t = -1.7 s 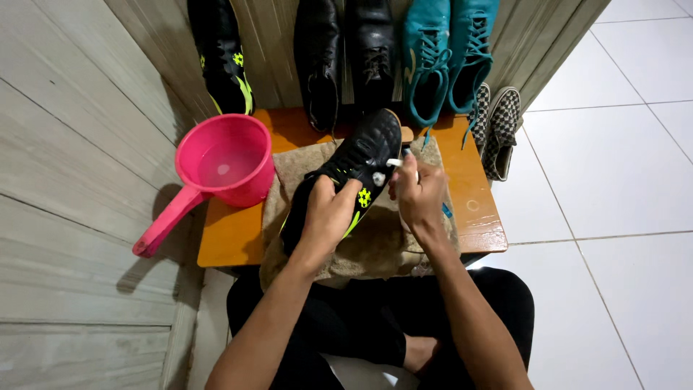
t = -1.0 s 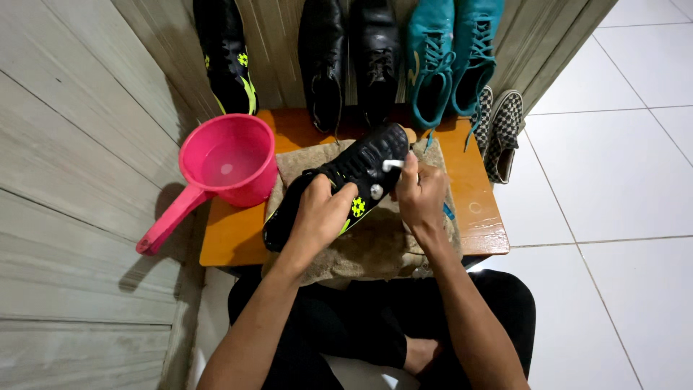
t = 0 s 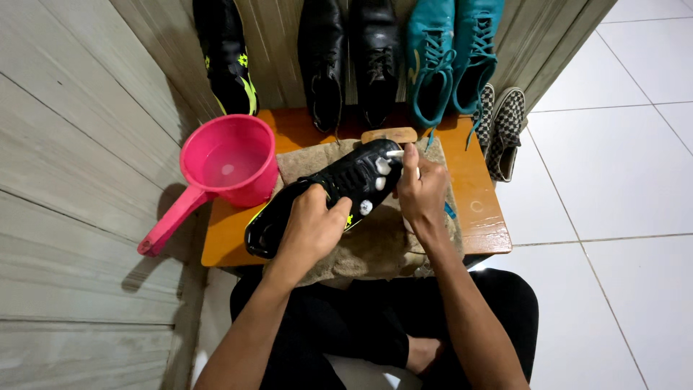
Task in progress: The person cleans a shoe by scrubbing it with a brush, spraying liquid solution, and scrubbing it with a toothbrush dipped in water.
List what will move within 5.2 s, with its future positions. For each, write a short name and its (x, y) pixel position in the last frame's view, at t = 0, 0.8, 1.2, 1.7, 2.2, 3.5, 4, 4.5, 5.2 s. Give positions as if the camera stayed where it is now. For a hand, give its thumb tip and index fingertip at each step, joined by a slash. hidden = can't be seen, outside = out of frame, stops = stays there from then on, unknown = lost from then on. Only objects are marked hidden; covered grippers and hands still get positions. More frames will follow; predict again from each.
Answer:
black and neon-yellow sports shoe: (327, 192) (329, 196) (324, 203) (325, 204) (319, 210) (325, 210) (322, 210) (335, 204) (335, 206)
translucent pump bottle: (410, 187) (480, 158) stops
blue toothbrush: (435, 187) (435, 187) (435, 187) (435, 187) (426, 181) (397, 193) (398, 189) (412, 202) (389, 226)
left hand: (346, 202)/(337, 216) (339, 192)/(332, 204) (331, 195)/(327, 204) (333, 200)/(323, 206) (321, 194)/(319, 202) (330, 197)/(329, 206) (330, 200)/(324, 211) (346, 198)/(334, 206) (344, 197)/(335, 207)
right hand: (410, 149)/(394, 192) (529, 112)/(470, 142) (524, 129)/(470, 143) (518, 130)/(481, 130) (421, 192)/(436, 182) (389, 199)/(395, 203) (398, 207)/(397, 205) (412, 225)/(410, 222) (401, 235)/(400, 231)

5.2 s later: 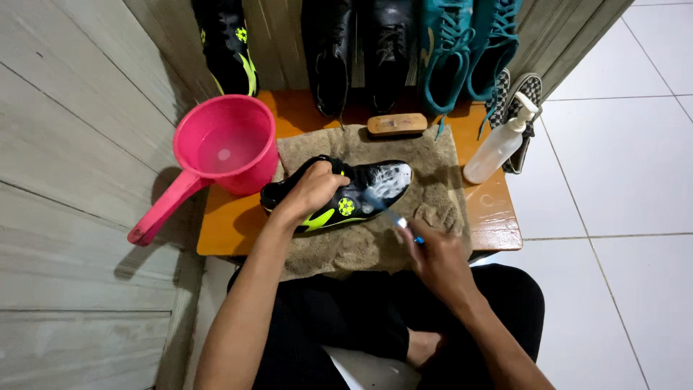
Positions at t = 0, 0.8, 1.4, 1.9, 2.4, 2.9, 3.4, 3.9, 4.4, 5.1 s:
blue toothbrush: (394, 218) (401, 210) (396, 214) (381, 224) (378, 206) (363, 211) (359, 199) (356, 207) (350, 213) (370, 208)
left hand: (347, 185)/(337, 195) (345, 186)/(336, 196) (347, 195)/(332, 197) (331, 187)/(327, 178) (327, 181)/(332, 175) (322, 175)/(331, 174) (320, 174)/(333, 177) (322, 171)/(329, 161) stops
right hand: (407, 227)/(405, 223) (404, 231)/(404, 225) (400, 235)/(401, 227) (389, 237)/(389, 227) (382, 226)/(382, 223) (368, 227)/(370, 224) (359, 219)/(360, 218) (358, 227)/(361, 224) (357, 229)/(359, 223) (373, 232)/(375, 225)

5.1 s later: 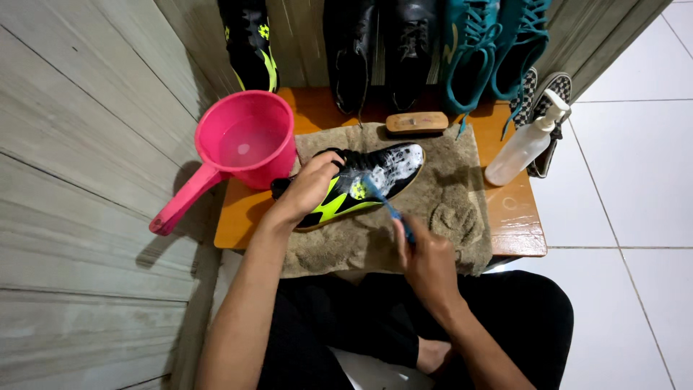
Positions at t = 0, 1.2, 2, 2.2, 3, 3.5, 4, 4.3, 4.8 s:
blue toothbrush: (389, 207) (390, 213) (408, 208) (421, 198) (434, 187) (435, 175) stops
left hand: (341, 167)/(349, 159) (338, 164)/(350, 163) (335, 163)/(350, 161) (336, 163)/(351, 161) (337, 167)/(352, 164) (343, 172)/(355, 169) stops
right hand: (391, 232)/(393, 225) (396, 230)/(400, 225) (410, 229)/(413, 226) (419, 224)/(420, 223) (426, 208)/(432, 208) (427, 192)/(432, 190) (435, 187)/(438, 187) (430, 189)/(435, 190) (429, 190)/(435, 193)

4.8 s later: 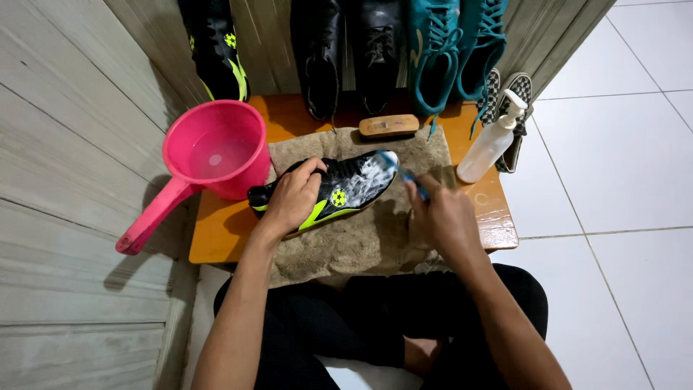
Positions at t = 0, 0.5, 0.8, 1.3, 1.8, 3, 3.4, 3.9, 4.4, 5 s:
blue toothbrush: (405, 175) (404, 169) (398, 168) (411, 182) (418, 174) (392, 210) (387, 213) (381, 212) (397, 191) (424, 169)
right hand: (402, 191)/(408, 194) (399, 185)/(404, 187) (393, 183)/(402, 189) (407, 198)/(413, 203) (421, 184)/(420, 188) (396, 229)/(400, 227) (391, 230)/(395, 230) (393, 225)/(397, 226) (398, 206)/(403, 205) (423, 179)/(424, 183)

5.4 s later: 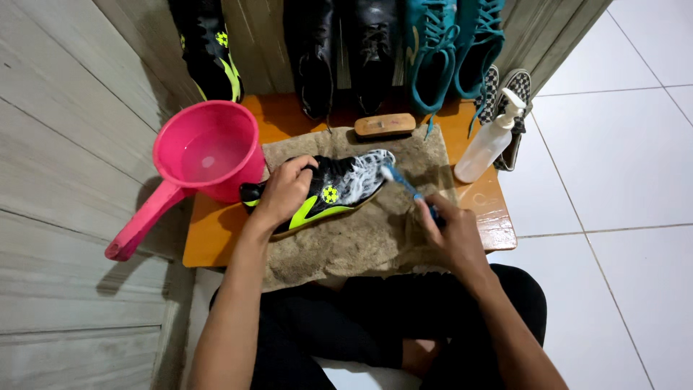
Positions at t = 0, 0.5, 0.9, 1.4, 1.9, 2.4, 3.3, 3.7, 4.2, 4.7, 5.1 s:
black and neon-yellow sports shoe: (319, 193) (318, 191) (318, 189) (318, 189) (318, 189) (319, 193) (322, 195) (324, 197) (357, 189) (346, 199) (344, 195)
blue toothbrush: (412, 192) (394, 205) (402, 201) (392, 205) (394, 203) (397, 201) (391, 185) (386, 185) (458, 174) (408, 229) (428, 209)
left hand: (308, 175)/(322, 171) (307, 172)/(322, 167) (306, 170)/(321, 168) (305, 169)/(321, 167) (304, 172)/(320, 170) (306, 173)/(322, 170) (345, 200)/(329, 204) (345, 208)/(325, 208) (341, 210)/(347, 194) (320, 211)/(334, 190) (329, 217)/(334, 201)
right hand: (414, 204)/(416, 207) (404, 219)/(405, 221) (401, 227)/(402, 226) (393, 227)/(397, 225) (397, 222)/(401, 221) (403, 212)/(406, 213) (387, 198)/(393, 196) (392, 197)/(394, 195) (460, 188)/(457, 196) (419, 243)/(420, 241) (434, 225)/(429, 231)

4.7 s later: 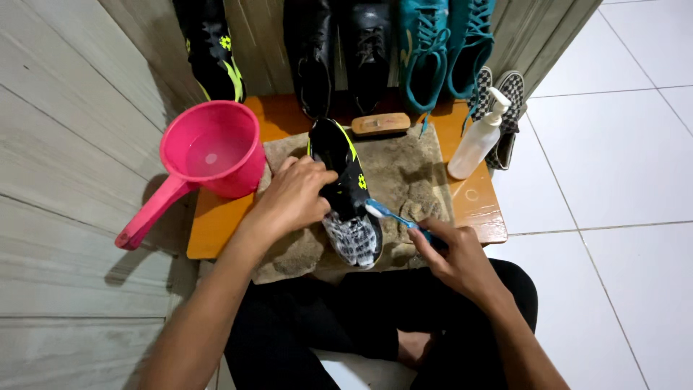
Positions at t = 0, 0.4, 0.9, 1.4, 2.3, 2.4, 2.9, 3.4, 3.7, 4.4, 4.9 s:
black and neon-yellow sports shoe: (344, 193) (343, 189) (358, 184) (351, 190) (335, 190) (334, 190) (333, 190) (333, 190) (333, 189) (331, 189) (338, 193)
blue toothbrush: (403, 221) (423, 201) (424, 189) (390, 194) (369, 195) (358, 205) (358, 190) (356, 208) (364, 200) (377, 203) (385, 194)
left hand: (320, 205)/(333, 185) (328, 210)/(333, 195) (367, 187)/(359, 180) (343, 179)/(354, 182) (330, 184)/(341, 173) (327, 179)/(341, 171) (325, 178)/(343, 177) (326, 173)/(337, 163) (321, 173)/(333, 162) (320, 171)/(336, 163) (324, 176)/(339, 171)
right hand: (413, 234)/(415, 232) (427, 217)/(423, 223) (426, 207)/(429, 207) (394, 213)/(398, 212) (377, 207)/(371, 216) (366, 213)/(364, 217) (360, 202)/(362, 207) (363, 226)/(365, 225) (366, 227)/(369, 224) (382, 222)/(385, 220) (386, 204)/(392, 205)

